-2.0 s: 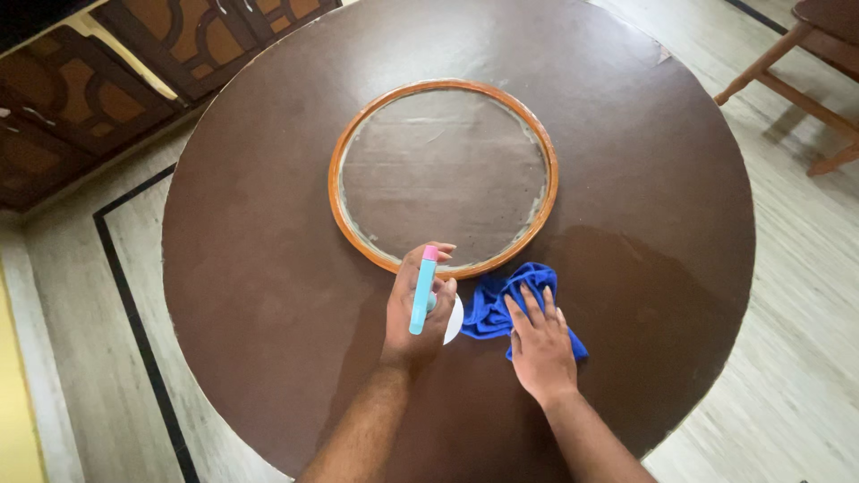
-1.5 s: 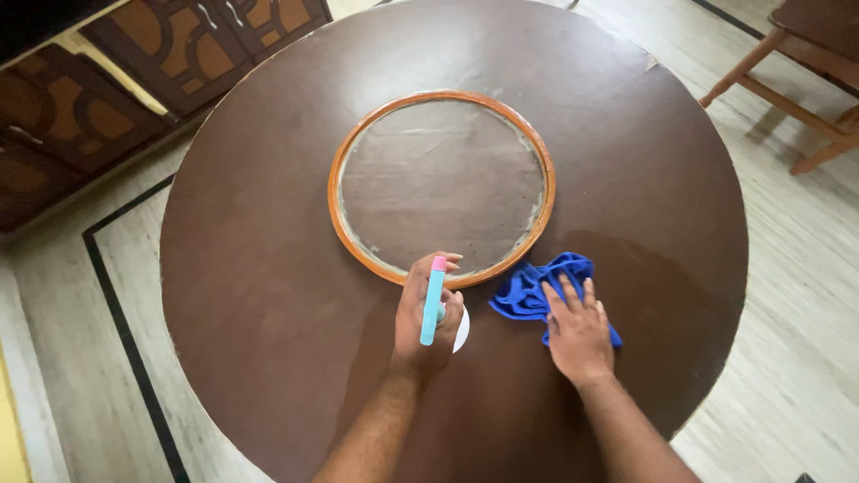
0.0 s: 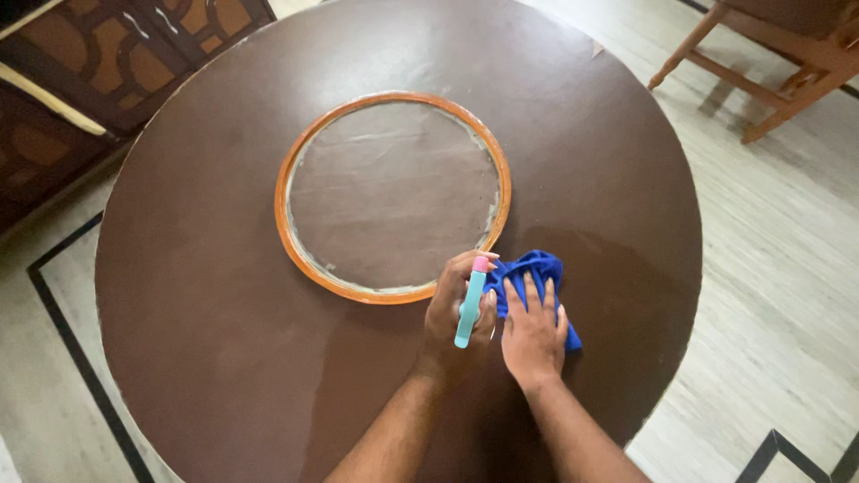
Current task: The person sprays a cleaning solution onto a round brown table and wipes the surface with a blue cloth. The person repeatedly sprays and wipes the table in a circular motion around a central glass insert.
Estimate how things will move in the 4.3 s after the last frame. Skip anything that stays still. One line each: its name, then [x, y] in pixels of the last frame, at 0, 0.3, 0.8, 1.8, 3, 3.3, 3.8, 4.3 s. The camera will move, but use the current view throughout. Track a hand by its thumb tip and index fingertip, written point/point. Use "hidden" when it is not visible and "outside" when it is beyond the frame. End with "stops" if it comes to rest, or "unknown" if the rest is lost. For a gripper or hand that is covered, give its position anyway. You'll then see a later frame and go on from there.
white spray bottle with teal and pink nozzle: [471, 310] [494, 283] [512, 264] [509, 258] [506, 259] [508, 261] [515, 267] [529, 328]
blue cloth: [530, 288] [544, 259] [611, 261] [562, 256] [592, 241] [633, 255] [632, 280] [593, 288]
left hand: [490, 293]/[487, 260] [510, 267]/[509, 234] [522, 248]/[524, 219] [527, 245]/[510, 211] [517, 249]/[513, 215] [520, 249]/[516, 214] [516, 248]/[516, 211] [556, 233]/[544, 255]
right hand: [508, 313]/[508, 280] [534, 283]/[532, 251] [605, 282]/[609, 252] [548, 282]/[545, 255] [583, 260]/[586, 233] [621, 277]/[630, 250] [603, 300]/[624, 274] [577, 315]/[586, 285]

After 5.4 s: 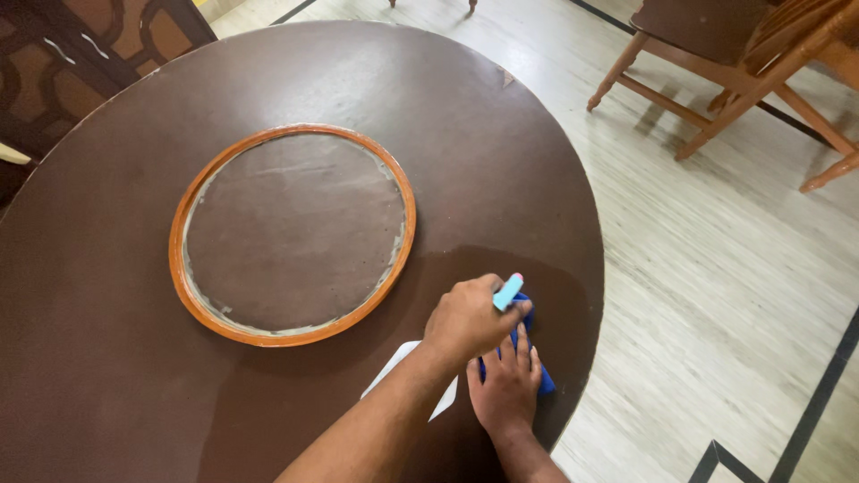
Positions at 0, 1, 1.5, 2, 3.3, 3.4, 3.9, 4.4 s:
white spray bottle with teal and pink nozzle: [443, 356] [406, 294] [411, 295] [404, 299] [393, 295] [394, 295] [398, 292] [401, 288]
blue cloth: [519, 335] [489, 330] [519, 318] [548, 301] [499, 252] [490, 249] [449, 238] [445, 243]
left hand: [525, 306]/[502, 303] [417, 267]/[390, 230] [425, 263]/[420, 267] [425, 272]/[413, 282] [407, 276]/[401, 276] [407, 275]/[402, 275] [411, 271]/[402, 270] [412, 268]/[404, 266]
right hand: [473, 363]/[485, 335] [476, 358]/[483, 326] [506, 344]/[517, 316] [533, 320]/[548, 293] [485, 272]/[490, 242] [476, 271]/[480, 240] [437, 264]/[427, 235] [442, 274]/[424, 249]

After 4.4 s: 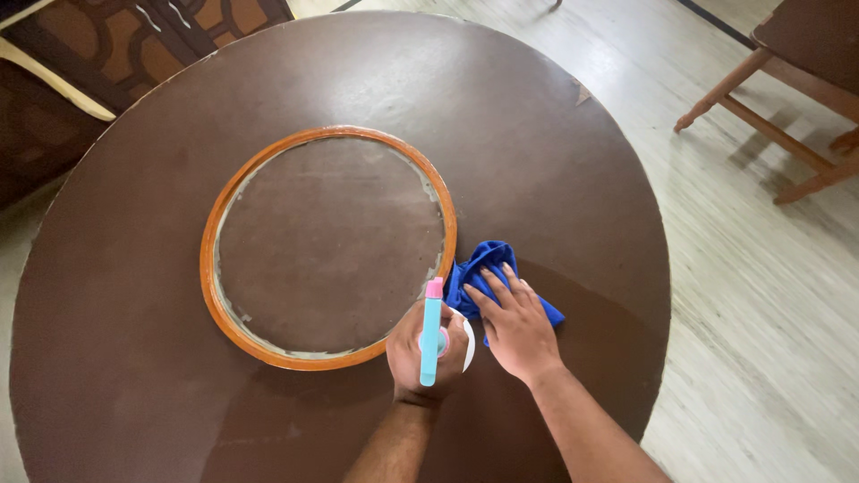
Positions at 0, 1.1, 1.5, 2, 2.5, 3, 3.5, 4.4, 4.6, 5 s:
blue cloth: [494, 282] [604, 300] [597, 315] [560, 304] [503, 285] [488, 268] [507, 266] [621, 283] [635, 295] [632, 289]
right hand: [485, 316]/[470, 286] [587, 320]/[597, 292] [571, 336]/[585, 311] [538, 330]/[543, 299] [488, 313]/[481, 284] [471, 303]/[459, 274] [503, 291]/[494, 262] [597, 298]/[617, 272] [600, 301]/[637, 283] [604, 300]/[630, 276]

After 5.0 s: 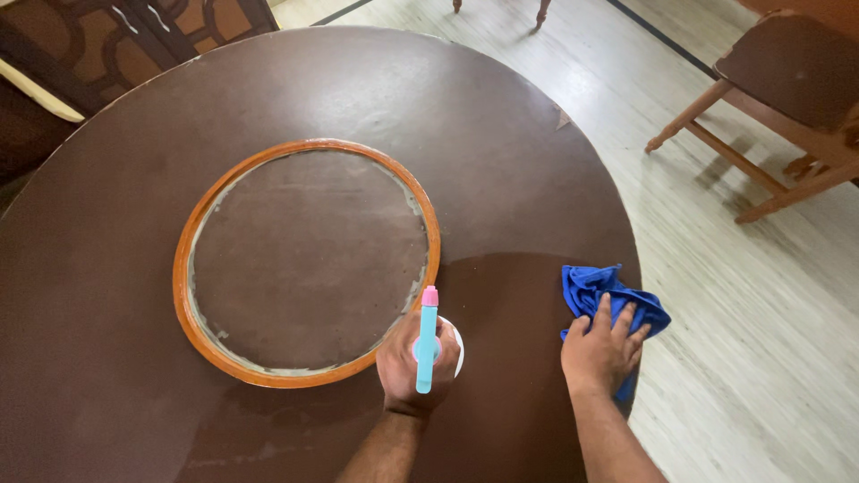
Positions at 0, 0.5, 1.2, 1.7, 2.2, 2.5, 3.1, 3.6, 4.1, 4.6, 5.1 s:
white spray bottle with teal and pink nozzle: [432, 347] [434, 350] [424, 352] [433, 343] [462, 378] [474, 382] [513, 374] [511, 334] [472, 304] [450, 316] [451, 323]
blue cloth: [609, 307] [578, 287] [482, 291] [507, 298] [522, 298] [530, 295] [519, 292] [551, 300] [568, 300] [584, 289] [565, 274]
left hand: [443, 326]/[438, 339] [446, 330]/[443, 337] [454, 345]/[430, 323] [461, 325]/[426, 274] [483, 282]/[470, 303] [513, 292]/[495, 304] [583, 306]/[563, 313] [555, 279]/[542, 262] [487, 277]/[470, 244] [467, 288]/[449, 256] [466, 297]/[444, 262]
right hand: [582, 317]/[608, 294] [555, 302]/[569, 273] [469, 319]/[467, 286] [501, 323]/[502, 292] [514, 327]/[514, 295] [514, 328]/[514, 294] [509, 331]/[520, 289] [522, 328]/[527, 297] [555, 324]/[572, 295] [570, 310]/[587, 282] [554, 293]/[561, 264]

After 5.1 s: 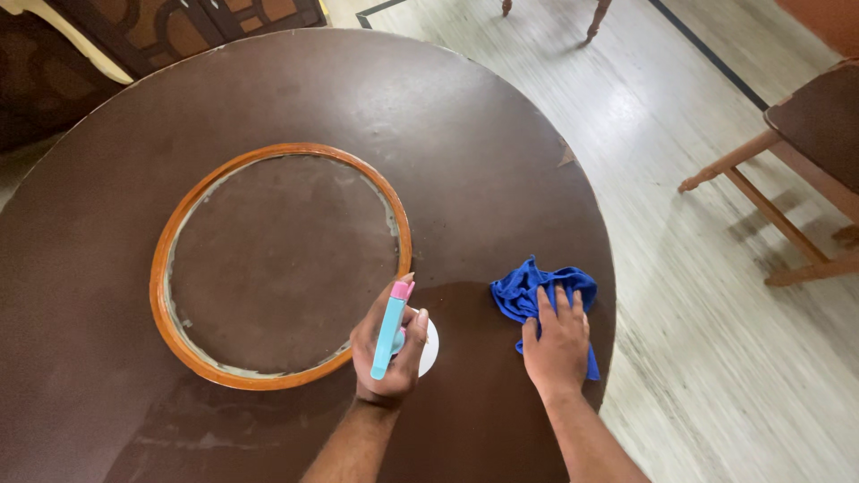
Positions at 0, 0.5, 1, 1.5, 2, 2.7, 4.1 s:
white spray bottle with teal and pink nozzle: [403, 341] [392, 339] [385, 335] [377, 334] [384, 332] [412, 328] [427, 317]
blue cloth: [545, 299] [489, 284] [443, 273] [430, 273] [477, 267] [569, 283] [582, 285]
left hand: [421, 316]/[405, 278] [412, 316]/[395, 279] [398, 316]/[383, 275] [388, 317]/[371, 275] [395, 310]/[377, 272] [424, 304]/[407, 267] [441, 294]/[425, 256]
right hand: [531, 317]/[542, 288] [477, 308]/[473, 275] [433, 305]/[416, 276] [426, 306]/[404, 278] [475, 290]/[462, 259] [557, 300]/[559, 272] [569, 304]/[576, 276]

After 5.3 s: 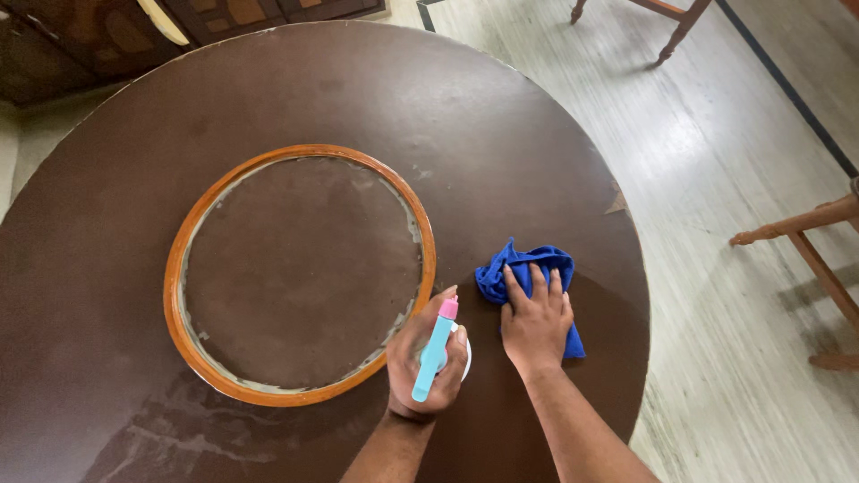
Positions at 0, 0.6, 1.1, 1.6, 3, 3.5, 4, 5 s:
white spray bottle with teal and pink nozzle: [438, 354] [437, 351] [431, 344] [428, 344] [411, 342] [431, 346] [453, 341] [453, 343]
blue cloth: [529, 282] [478, 267] [471, 273] [518, 276] [587, 304] [575, 280] [554, 262] [477, 264]
left hand: [453, 335]/[450, 291] [456, 332]/[448, 291] [443, 326]/[437, 282] [441, 322]/[431, 280] [424, 314]/[403, 277] [445, 319]/[422, 281] [466, 317]/[443, 273] [470, 327]/[448, 283]
right hand: [507, 305]/[508, 268] [456, 298]/[447, 269] [464, 309]/[449, 286] [521, 301]/[501, 272] [568, 324]/[584, 298] [561, 300]/[568, 269] [541, 283]/[538, 251] [462, 304]/[454, 281]

